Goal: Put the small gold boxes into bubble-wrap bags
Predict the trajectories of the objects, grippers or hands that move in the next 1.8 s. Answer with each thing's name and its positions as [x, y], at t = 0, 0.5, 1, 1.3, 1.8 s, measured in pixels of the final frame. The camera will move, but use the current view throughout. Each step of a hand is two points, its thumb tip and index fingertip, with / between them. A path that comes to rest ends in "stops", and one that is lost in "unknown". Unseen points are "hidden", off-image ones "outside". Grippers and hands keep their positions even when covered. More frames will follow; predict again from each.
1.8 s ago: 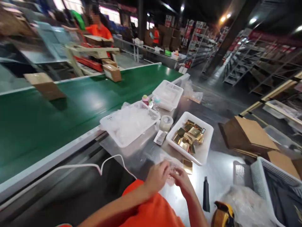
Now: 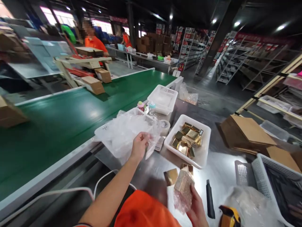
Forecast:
small gold box: [183, 184] [186, 193] [193, 185] [196, 181] [179, 194]
bubble-wrap bag: [183, 191] [185, 202] [192, 190] [195, 184] [180, 197]
bubble-wrap bag: [151, 137] [129, 153] stops
bubble-wrap bag: [173, 202] [173, 202] [169, 174] [166, 165] [167, 177]
left hand: [150, 135]/[148, 137] [173, 182]/[167, 181] [166, 178]/[168, 175] [161, 165]/[161, 169] [166, 166]/[167, 167]

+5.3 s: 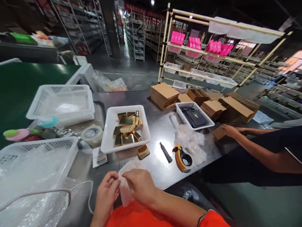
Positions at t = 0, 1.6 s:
left hand: [122, 178]/[116, 179] outside
right hand: [125, 182]/[120, 182] [130, 168]/[130, 154]

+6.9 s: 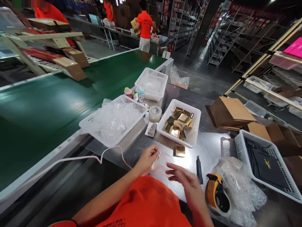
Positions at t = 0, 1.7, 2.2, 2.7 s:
small gold box: hidden [187, 160] [173, 166] [163, 166]
bubble-wrap bag: [159, 164] [188, 162] [172, 173] [161, 174]
bubble-wrap bag: hidden [159, 148] [156, 159] [160, 142]
left hand: [159, 152]/[158, 154] [152, 131]/[151, 137] [160, 145]/[157, 147] [162, 153]/[161, 156]
right hand: [176, 167]/[172, 161] [193, 162]/[189, 160] [179, 166]/[174, 164] [171, 169]/[166, 160]

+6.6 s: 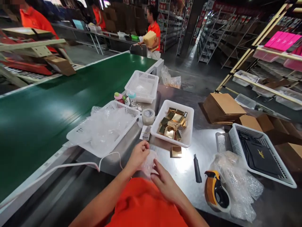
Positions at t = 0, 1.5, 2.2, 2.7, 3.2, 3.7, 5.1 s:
small gold box: hidden hidden [182, 123] [169, 165] [174, 155] [177, 176] hidden
bubble-wrap bag: hidden hidden hidden [155, 156] [156, 151] [156, 168] hidden
left hand: [151, 154]/[150, 151] [92, 123]/[79, 114] unknown
right hand: [154, 170]/[152, 160] [189, 142]/[191, 137] [184, 124]/[184, 121] [172, 158]/[167, 153] [180, 149]/[176, 147] [182, 176]/[175, 167] unknown

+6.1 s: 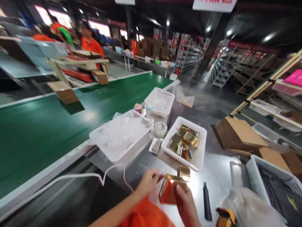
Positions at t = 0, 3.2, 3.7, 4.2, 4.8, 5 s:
small gold box: [172, 190] [182, 184] [182, 177] [178, 182] [177, 188] [176, 181]
bubble-wrap bag: [159, 186] [183, 185] [182, 178] [179, 183] [177, 188] [176, 181]
bubble-wrap bag: hidden hidden hidden [161, 190] [162, 181] [171, 184]
left hand: [163, 174]/[154, 182] [135, 133]/[137, 132] unknown
right hand: [176, 186]/[171, 181] [186, 187]/[186, 183] [186, 176]/[184, 179] [184, 179]/[180, 179] [173, 178]/[172, 177] [173, 175]/[173, 176]

